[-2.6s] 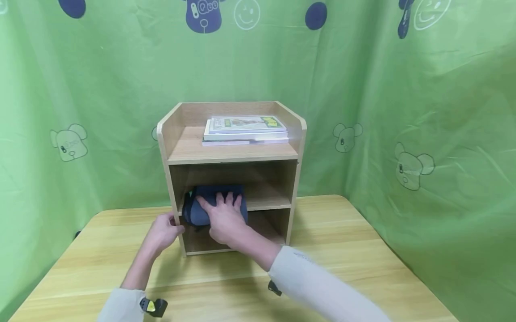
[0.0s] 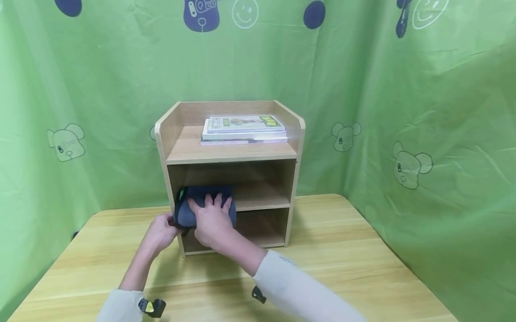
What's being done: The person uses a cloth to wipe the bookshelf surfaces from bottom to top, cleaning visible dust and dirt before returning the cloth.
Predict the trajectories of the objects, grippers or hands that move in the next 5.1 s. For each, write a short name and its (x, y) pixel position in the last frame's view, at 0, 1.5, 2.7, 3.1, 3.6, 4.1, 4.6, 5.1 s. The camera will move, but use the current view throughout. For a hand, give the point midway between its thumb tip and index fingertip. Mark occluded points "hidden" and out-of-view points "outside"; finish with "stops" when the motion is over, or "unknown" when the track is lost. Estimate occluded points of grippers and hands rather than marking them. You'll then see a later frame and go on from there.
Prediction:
dark blue cloth: (205, 205) (231, 199) (181, 181) (178, 188) (195, 202) (179, 183) (193, 199) (188, 191)
right hand: (207, 213) (240, 205) (197, 185) (199, 195) (201, 214) (194, 187) (203, 210) (199, 192)

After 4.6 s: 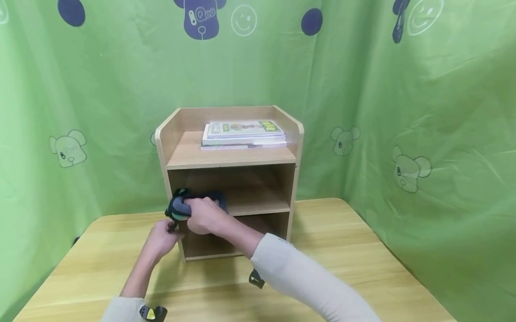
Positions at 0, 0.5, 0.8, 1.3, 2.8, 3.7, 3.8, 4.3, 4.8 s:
dark blue cloth: (193, 203) (188, 196) (182, 186) (199, 205) (236, 205) (241, 207) stops
right hand: (203, 214) (199, 196) (197, 189) (206, 215) (248, 199) (300, 206) (297, 210) (298, 217) (298, 218)

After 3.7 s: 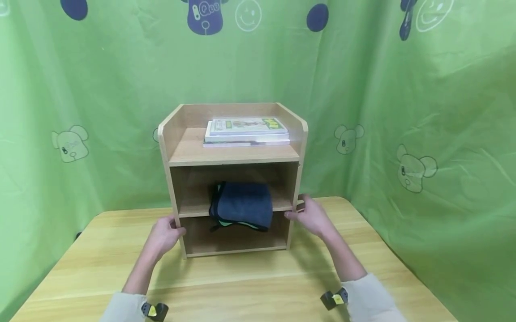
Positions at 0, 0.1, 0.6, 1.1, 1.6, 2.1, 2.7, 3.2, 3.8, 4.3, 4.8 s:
dark blue cloth: (242, 205) (242, 205) (242, 205) (242, 205) (242, 205) (242, 205) (242, 201) (244, 201) (289, 180) (290, 189) (270, 199)
left hand: (199, 226) (199, 226) (199, 228) (198, 228) (197, 239) (263, 205) (267, 209) (268, 205) (300, 178) (304, 189) (297, 208)
right hand: (303, 204) (300, 208) (300, 216) stops

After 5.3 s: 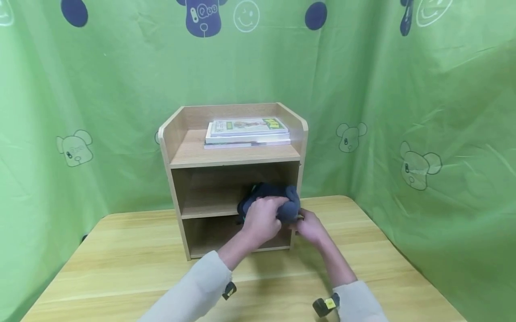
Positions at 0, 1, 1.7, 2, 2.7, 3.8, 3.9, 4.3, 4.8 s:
dark blue cloth: (270, 200) (283, 189) (271, 201) (271, 201) (294, 179) (262, 201) (252, 201) (237, 202) (230, 201)
left hand: (295, 207) (296, 187) (297, 210) (299, 215) (303, 177) (289, 206) (284, 204) (270, 210) (254, 208)

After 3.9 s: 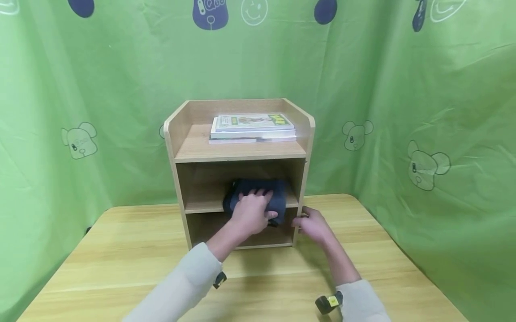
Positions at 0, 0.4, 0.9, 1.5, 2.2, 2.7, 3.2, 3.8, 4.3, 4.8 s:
dark blue cloth: (256, 198) (241, 198) (234, 198) (249, 198) (217, 133) (215, 147) (226, 152) (279, 150) (275, 149) (241, 149)
left hand: (288, 202) (274, 208) (258, 205) (254, 199) (227, 136) (236, 149) (258, 154) (307, 151) (301, 149) (266, 153)

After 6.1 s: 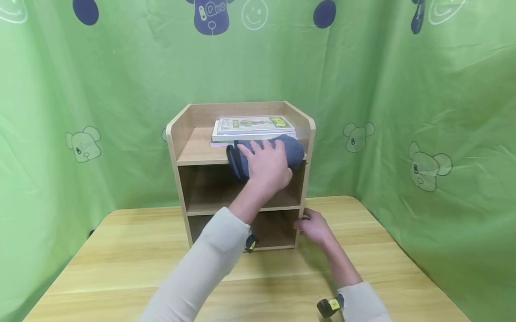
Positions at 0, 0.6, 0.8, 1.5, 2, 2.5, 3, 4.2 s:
dark blue cloth: (266, 156) (272, 156) (262, 157) (213, 154) (238, 155) (277, 154) (252, 154) (212, 155)
left hand: (294, 155) (299, 157) (288, 159) (237, 155) (267, 156) (308, 154) (279, 155) (233, 156)

